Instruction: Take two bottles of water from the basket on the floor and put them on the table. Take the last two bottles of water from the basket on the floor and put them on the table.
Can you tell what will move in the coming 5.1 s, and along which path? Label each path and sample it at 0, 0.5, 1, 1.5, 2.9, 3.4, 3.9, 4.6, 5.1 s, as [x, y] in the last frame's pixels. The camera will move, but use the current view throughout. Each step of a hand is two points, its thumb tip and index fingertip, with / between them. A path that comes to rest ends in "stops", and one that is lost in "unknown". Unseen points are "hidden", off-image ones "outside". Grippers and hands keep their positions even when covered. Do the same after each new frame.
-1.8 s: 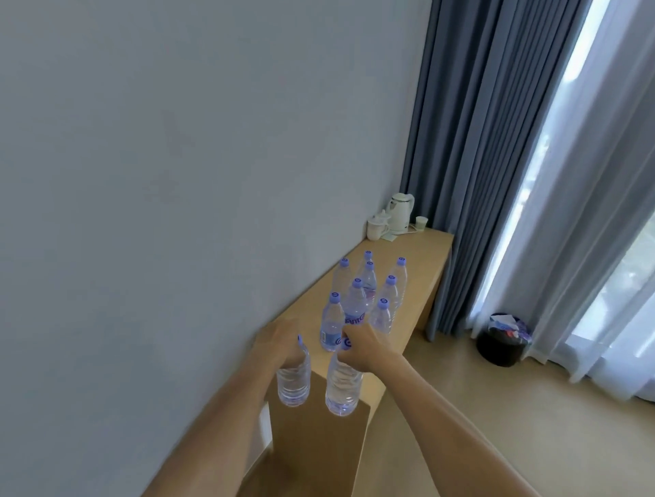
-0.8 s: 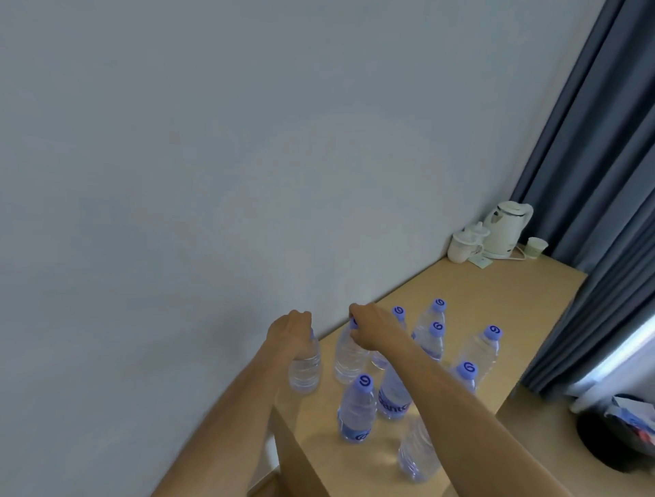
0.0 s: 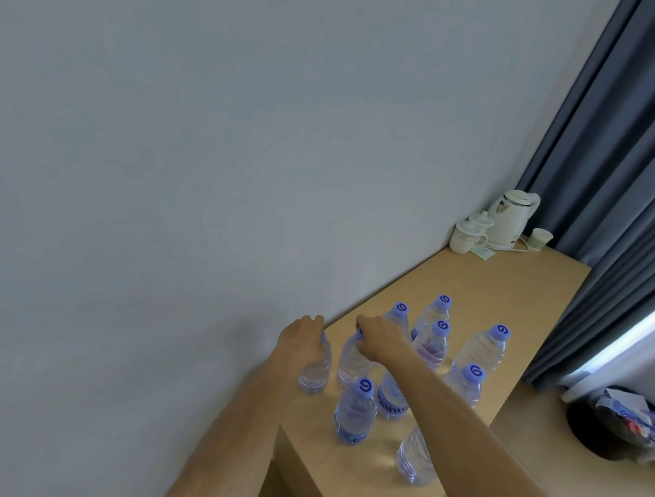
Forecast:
left hand: [319, 337]/[315, 331] [288, 366]/[271, 333] outside unknown
right hand: [364, 335]/[363, 324] [339, 335]/[350, 306] outside unknown

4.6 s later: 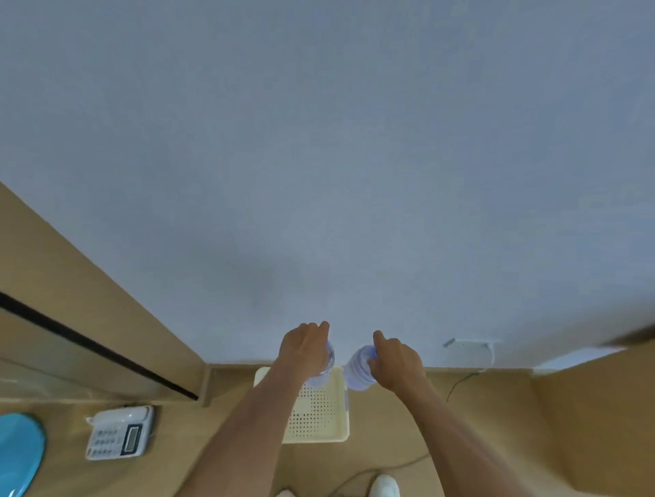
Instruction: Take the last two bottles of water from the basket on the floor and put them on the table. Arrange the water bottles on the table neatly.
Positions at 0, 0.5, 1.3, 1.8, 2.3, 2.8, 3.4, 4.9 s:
clear water bottle with blue cap: [321, 367] [464, 348] outside outside outside outside outside outside
clear water bottle with blue cap: [359, 369] [522, 376] outside outside outside outside outside outside
left hand: [324, 338]/[321, 330] [497, 314]/[487, 303] outside outside outside outside outside outside
right hand: [377, 353]/[379, 343] [582, 357]/[593, 358] outside unknown

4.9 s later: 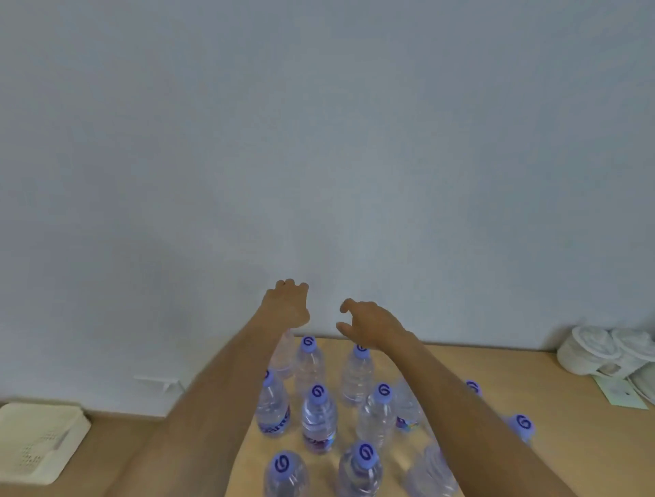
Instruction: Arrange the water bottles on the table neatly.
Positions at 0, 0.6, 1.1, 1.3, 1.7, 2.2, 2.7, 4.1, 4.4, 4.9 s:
clear water bottle with blue cap: [283, 355] [277, 349] [271, 336] [272, 335] [271, 334] [278, 344] [278, 344] [273, 338] stops
clear water bottle with blue cap: [309, 366] [305, 369] [305, 340] [301, 339] [300, 339] [304, 332] stops
clear water bottle with blue cap: [357, 376] [357, 376] [357, 376] [357, 376] [357, 376] [357, 376] [350, 368] [330, 338] [334, 325] [334, 325]
left hand: [298, 304]/[301, 289] [273, 321]/[274, 311] [270, 312]/[269, 308] [272, 310]/[269, 306] [271, 311]/[269, 306] [311, 294]/[315, 281] [307, 297]/[311, 288] [271, 312]/[272, 307] [272, 313]/[274, 300] [359, 353]/[357, 352]
right hand: [338, 321]/[344, 308] [301, 350]/[308, 333] [306, 315]/[307, 308] [305, 312]/[305, 307] [306, 314]/[306, 306] [355, 312]/[360, 314] [356, 348]/[359, 339] [335, 317]/[338, 307] [334, 313]/[344, 301] [408, 351]/[415, 358]

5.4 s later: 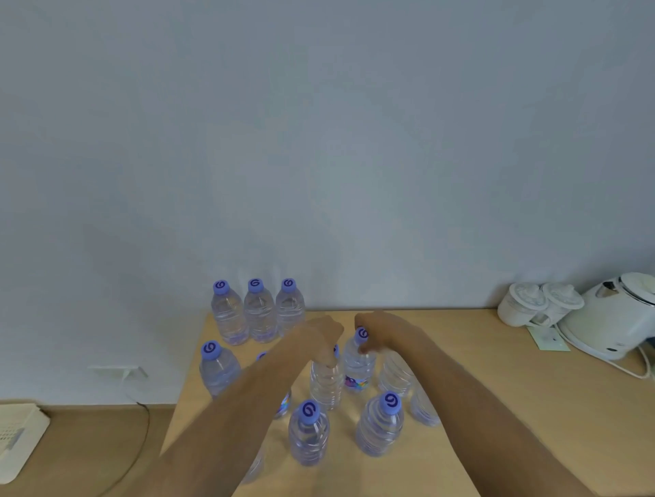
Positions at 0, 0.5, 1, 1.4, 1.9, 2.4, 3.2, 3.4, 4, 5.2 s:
clear water bottle with blue cap: [326, 381] [318, 339] [315, 329] [298, 338] [319, 318] [320, 315] [317, 301] stops
labelled water bottle with blue cap: [358, 361] [355, 340] [347, 332] [333, 329] [351, 330] [347, 331] [348, 322] stops
labelled water bottle with blue cap: [219, 369] [219, 369] [219, 369] [219, 369] [219, 369] [219, 369] [219, 369] [209, 379] [203, 349] [206, 339]
labelled water bottle with blue cap: [280, 400] [280, 400] [280, 400] [280, 400] [280, 400] [280, 400] [280, 400] [274, 387] [254, 358] [225, 336]
left hand: [331, 355]/[327, 346] [316, 312]/[319, 303] [311, 303]/[314, 295] [297, 308]/[298, 300] [315, 294]/[317, 287] [313, 292]/[315, 285] [230, 350]/[212, 344] [211, 356]/[203, 349] [202, 323]/[200, 321] [210, 316]/[209, 315]
right hand: [360, 349]/[361, 331] [359, 317]/[362, 305] [350, 308]/[353, 298] [340, 303]/[341, 296] [354, 306]/[356, 296] [351, 310]/[349, 299] [248, 367]/[260, 341] [254, 371]/[268, 354] [250, 332]/[251, 320] [246, 314]/[244, 305]

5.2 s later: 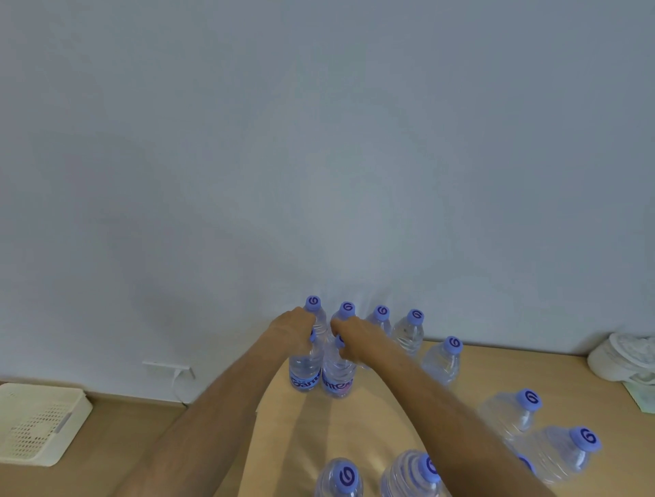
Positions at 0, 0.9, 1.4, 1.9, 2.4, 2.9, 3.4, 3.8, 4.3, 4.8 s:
labelled water bottle with blue cap: [441, 362] [438, 374] [440, 378] [435, 389] [427, 385] [412, 379] [410, 377] stops
labelled water bottle with blue cap: [305, 365] [313, 353] [313, 353] [313, 353] [313, 353] [313, 353] [313, 353] [311, 361] [306, 363] [305, 361]
labelled water bottle with blue cap: [339, 369] [388, 377] [388, 377] [388, 377] [388, 377] [388, 377] [388, 377] [388, 377] [344, 370] [336, 368]
clear water bottle with blue cap: [411, 475] [411, 475] [412, 466] [412, 455] [386, 377] [382, 374] stops
left hand: [308, 339]/[307, 338] [406, 383]/[402, 381] unknown
right hand: [344, 342]/[339, 330] [451, 353]/[453, 339] [454, 358]/[452, 345] [446, 365]/[444, 351] [437, 360]/[435, 344] [425, 356]/[421, 343] [420, 356]/[414, 342] [359, 332]/[351, 315] [345, 338]/[340, 323] [341, 340]/[339, 320]

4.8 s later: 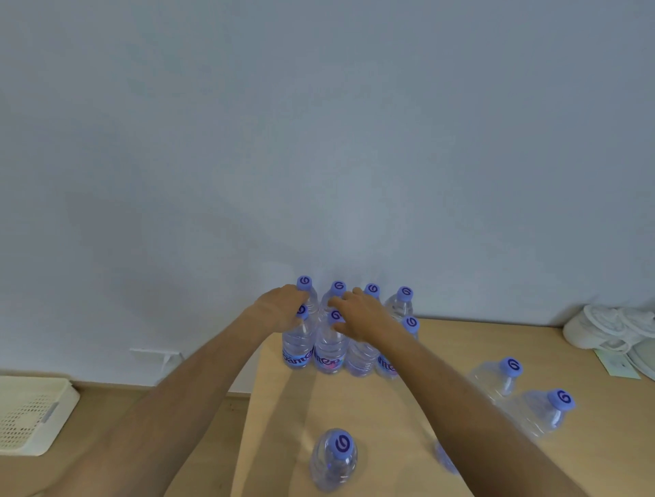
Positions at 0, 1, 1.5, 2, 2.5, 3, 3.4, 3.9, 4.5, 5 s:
labelled water bottle with blue cap: [298, 339] [298, 324] stops
labelled water bottle with blue cap: [330, 344] [330, 330] stops
clear water bottle with blue cap: [335, 458] [335, 458] [334, 465] [309, 408] [295, 387] [295, 378] [294, 381] [291, 365] stops
clear water bottle with blue cap: [444, 457] [444, 457] [464, 441] [374, 413] [336, 386] [328, 382] [328, 383] [336, 384] stops
clear water bottle with blue cap: [494, 380] [494, 380] [494, 380] [494, 380] [494, 380] [494, 380] [494, 380] [494, 380] [494, 380] [508, 410]
clear water bottle with blue cap: [538, 412] [538, 412] [538, 412] [538, 412] [538, 412] [538, 412] [538, 412] [538, 412] [521, 419] [518, 420]
left hand: [300, 314]/[302, 300] [360, 449]/[345, 425] [351, 450]/[343, 445] [313, 396]/[308, 382] [298, 370]/[295, 351] [298, 353]/[297, 340] [313, 350]/[303, 330] [396, 331]/[393, 316] [513, 373]/[511, 342] [509, 381]/[506, 362]
right hand: [333, 317]/[331, 298] [476, 406]/[481, 387] [503, 433]/[498, 415] [397, 400]/[399, 382] [343, 368]/[346, 348] [336, 359]/[337, 342] [324, 354]/[338, 340] [448, 336]/[446, 333] [556, 393]/[557, 379] [544, 397]/[545, 382]

